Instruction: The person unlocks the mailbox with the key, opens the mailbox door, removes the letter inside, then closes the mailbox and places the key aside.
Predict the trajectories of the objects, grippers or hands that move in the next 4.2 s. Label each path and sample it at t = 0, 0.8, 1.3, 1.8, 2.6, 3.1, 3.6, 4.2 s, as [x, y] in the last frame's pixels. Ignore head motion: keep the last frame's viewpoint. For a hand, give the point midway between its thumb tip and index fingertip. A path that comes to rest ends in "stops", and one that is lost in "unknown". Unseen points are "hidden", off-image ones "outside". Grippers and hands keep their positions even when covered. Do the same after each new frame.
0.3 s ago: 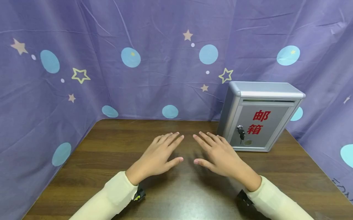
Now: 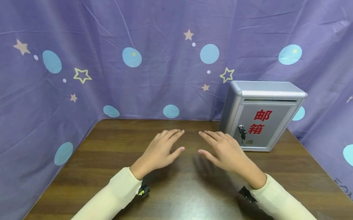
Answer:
silver metal mailbox: [261, 116] [261, 116] [261, 116] [261, 116] [262, 116] [262, 116] [262, 116] [256, 108]
left hand: [180, 139] [202, 122] [222, 120] [228, 119] [228, 117] [228, 117] [228, 117] [218, 110]
right hand: [195, 142] [223, 111] [252, 102] [291, 98] [290, 108] [290, 109] [290, 109] [286, 101]

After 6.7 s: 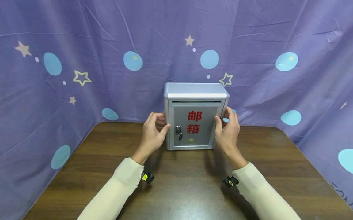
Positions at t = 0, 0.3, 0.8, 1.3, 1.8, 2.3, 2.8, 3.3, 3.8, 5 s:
right hand: [216, 112] [216, 111] [217, 111] [217, 111] [217, 111] [217, 111] [199, 118] [183, 127] [175, 128] [171, 132]

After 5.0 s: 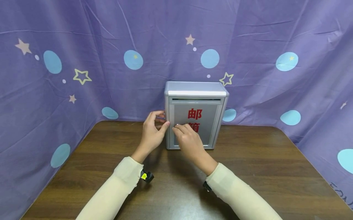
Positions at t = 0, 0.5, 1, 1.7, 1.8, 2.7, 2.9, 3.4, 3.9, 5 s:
bunch of black-headed keys: hidden hidden [180, 133] [180, 132] [180, 132] [180, 132] [180, 132] [181, 134] [182, 137] [194, 148]
right hand: [172, 130] [171, 130] [171, 130] [172, 128] [172, 128] [172, 129] [172, 130] [174, 134] [177, 139] [190, 152]

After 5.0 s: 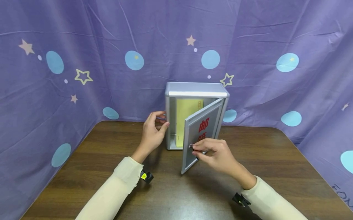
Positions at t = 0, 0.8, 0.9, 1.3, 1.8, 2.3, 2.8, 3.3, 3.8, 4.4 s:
bunch of black-headed keys: [194, 149] [209, 158] [210, 159] [217, 161] [224, 163] [229, 164] [234, 165] stops
yellow envelope: [186, 114] [186, 114] [186, 114] [186, 114] [186, 114] [186, 114] [186, 114] [186, 114] [186, 114] [196, 120]
left hand: [163, 118] [164, 118] [164, 118] [163, 118] [163, 118] [163, 119] [163, 119] [176, 124] [189, 125] [187, 119]
right hand: [190, 152] [204, 158] [206, 158] [211, 159] [217, 160] [222, 160] [227, 160] stops

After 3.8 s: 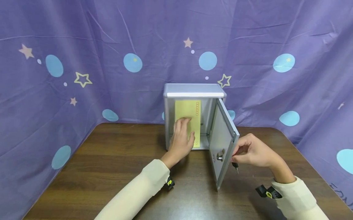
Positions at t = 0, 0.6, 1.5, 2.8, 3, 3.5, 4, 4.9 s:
yellow envelope: [191, 122] [192, 120] [194, 122] [197, 122] [196, 123] [195, 121] [198, 120] [170, 98]
left hand: [188, 125] [186, 119] [179, 118] [182, 124] [181, 126] [178, 122] [178, 120] [147, 99]

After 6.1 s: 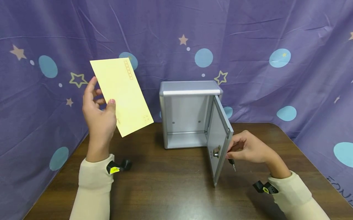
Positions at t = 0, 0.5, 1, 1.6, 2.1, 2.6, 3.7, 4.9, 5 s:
yellow envelope: [122, 96] [131, 107] [139, 119] [142, 131] [142, 137] [142, 141] [142, 145] stops
left hand: [100, 89] [112, 96] [125, 107] [130, 118] [130, 125] [129, 134] [131, 138] [152, 106] [152, 105]

